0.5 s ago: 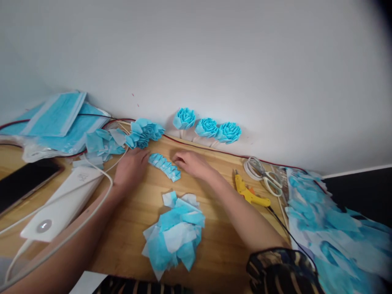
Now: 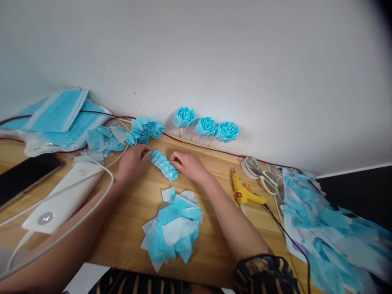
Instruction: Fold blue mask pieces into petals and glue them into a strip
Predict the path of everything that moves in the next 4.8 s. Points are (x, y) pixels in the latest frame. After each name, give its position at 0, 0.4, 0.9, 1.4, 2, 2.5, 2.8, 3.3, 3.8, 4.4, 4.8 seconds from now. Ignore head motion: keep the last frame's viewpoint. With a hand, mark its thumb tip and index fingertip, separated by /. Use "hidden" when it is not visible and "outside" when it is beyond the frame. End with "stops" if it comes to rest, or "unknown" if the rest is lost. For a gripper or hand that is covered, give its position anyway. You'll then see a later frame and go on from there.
strip of blue folded petals: (164, 165) (168, 171) (169, 169) (167, 176) (170, 169) (174, 174) (172, 177) (175, 178) (173, 171) (174, 166) (167, 169)
left hand: (152, 151)/(152, 153) (159, 152)/(163, 152) (163, 162)/(159, 160) (166, 172)/(169, 156) (167, 167)/(162, 176) (168, 171)/(167, 174) (165, 165)/(163, 169) (168, 166)/(168, 168) (171, 171)/(166, 176) (170, 169)/(168, 172) (165, 166)/(160, 174)
right hand: (173, 162)/(171, 164) (178, 167)/(174, 164) (179, 168)/(176, 165) (169, 174)/(167, 157) (174, 165)/(173, 149) (173, 167)/(171, 151) (172, 166)/(169, 152) (173, 163)/(173, 150) (180, 158)/(182, 141) (173, 164)/(175, 145) (183, 158)/(178, 142)

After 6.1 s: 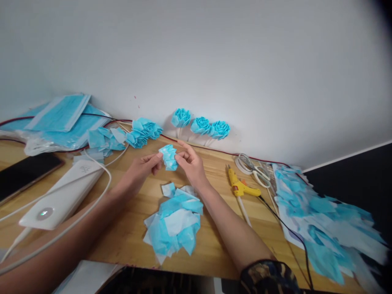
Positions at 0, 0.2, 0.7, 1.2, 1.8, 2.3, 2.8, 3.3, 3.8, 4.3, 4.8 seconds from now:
strip of blue folded petals: (169, 158) (168, 158) (169, 156) (167, 156) (166, 155) (166, 148) (172, 157) (172, 157) (170, 158) stops
left hand: (165, 155)/(161, 168) (166, 159)/(158, 169) (166, 158)/(160, 169) (165, 160)/(157, 168) (163, 159)/(157, 166) (167, 161)/(168, 163) (164, 162)/(161, 170) (153, 156)/(157, 154) (161, 160)/(164, 157) (170, 166)/(168, 171) (168, 165)/(166, 169)
right hand: (175, 156)/(176, 141) (178, 153)/(176, 141) (171, 161)/(173, 141) (178, 155)/(176, 140) (179, 153)/(175, 142) (182, 157)/(180, 142) (190, 154)/(185, 150) (185, 156)/(183, 148) (168, 165)/(172, 148) (168, 165)/(169, 149) (180, 155)/(176, 156)

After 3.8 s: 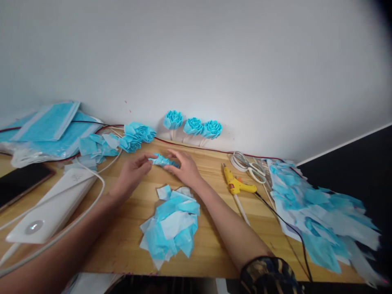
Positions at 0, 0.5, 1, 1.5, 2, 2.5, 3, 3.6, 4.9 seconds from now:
small bunch of blue and white mask pieces: hidden hidden hidden hidden (181, 200) (195, 192) (188, 177) (177, 183) (179, 197)
blue square mask piece with white edge: hidden hidden hidden hidden hidden (202, 189) (194, 175) (194, 166) (180, 172)
left hand: (154, 163)/(157, 160) (163, 169)/(162, 174) (161, 168)/(160, 172) (164, 172)/(165, 175) (170, 211)/(175, 222) (172, 205)/(177, 214) (187, 179)/(184, 163) (185, 176)/(179, 172) (182, 170)/(176, 176)
right hand: (162, 168)/(165, 150) (162, 167)/(162, 152) (173, 157)/(169, 158) (188, 198)/(183, 200) (185, 211)/(185, 208) (204, 182)/(203, 184) (197, 169)/(196, 171) (201, 164)/(199, 167) (187, 175)/(186, 168)

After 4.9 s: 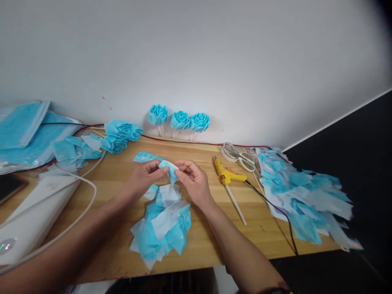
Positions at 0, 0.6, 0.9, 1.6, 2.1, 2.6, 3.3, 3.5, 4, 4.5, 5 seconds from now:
blue square mask piece with white edge: (168, 169) (171, 174) (169, 178) (179, 165) (167, 164) (166, 161) (167, 163) (167, 161) (169, 164) (172, 165) (171, 167)
left hand: (170, 167)/(165, 174) (169, 168)/(167, 177) (168, 166)/(169, 175) (164, 165)/(167, 164) (168, 167)/(164, 173) (167, 165)/(166, 169) (172, 171)/(167, 163) (172, 170)/(166, 163) (170, 173)/(168, 168) (171, 174)/(169, 167) (174, 176)/(163, 183)
right hand: (176, 171)/(175, 165) (182, 164)/(175, 160) (179, 169)/(175, 161) (182, 165)/(179, 170) (183, 163)/(178, 162) (178, 171)/(173, 170) (180, 171)/(178, 173) (179, 170)/(178, 173) (176, 172)/(176, 174) (179, 170)/(179, 175) (178, 173)/(177, 178)

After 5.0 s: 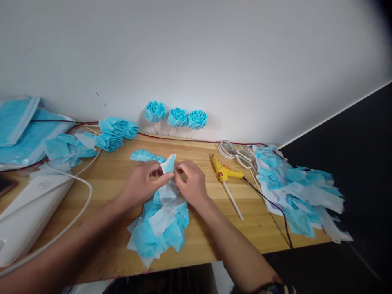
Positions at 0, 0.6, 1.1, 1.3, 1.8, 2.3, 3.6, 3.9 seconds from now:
blue square mask piece with white edge: (168, 164) (167, 165) (160, 165) (158, 162) (159, 163) (162, 168) (162, 161) (164, 159)
left hand: (171, 173)/(161, 181) (171, 169)/(169, 159) (166, 169)/(162, 176) (163, 164)/(158, 174) (169, 169)/(162, 177) (169, 174)/(161, 182) (166, 169)/(155, 179) (169, 168)/(160, 180)
right hand: (175, 170)/(174, 175) (174, 170)/(173, 175) (176, 168)/(174, 174) (174, 169)/(171, 167) (175, 168)/(171, 169) (171, 171)/(171, 174) (175, 168)/(173, 170) (177, 166)/(176, 171)

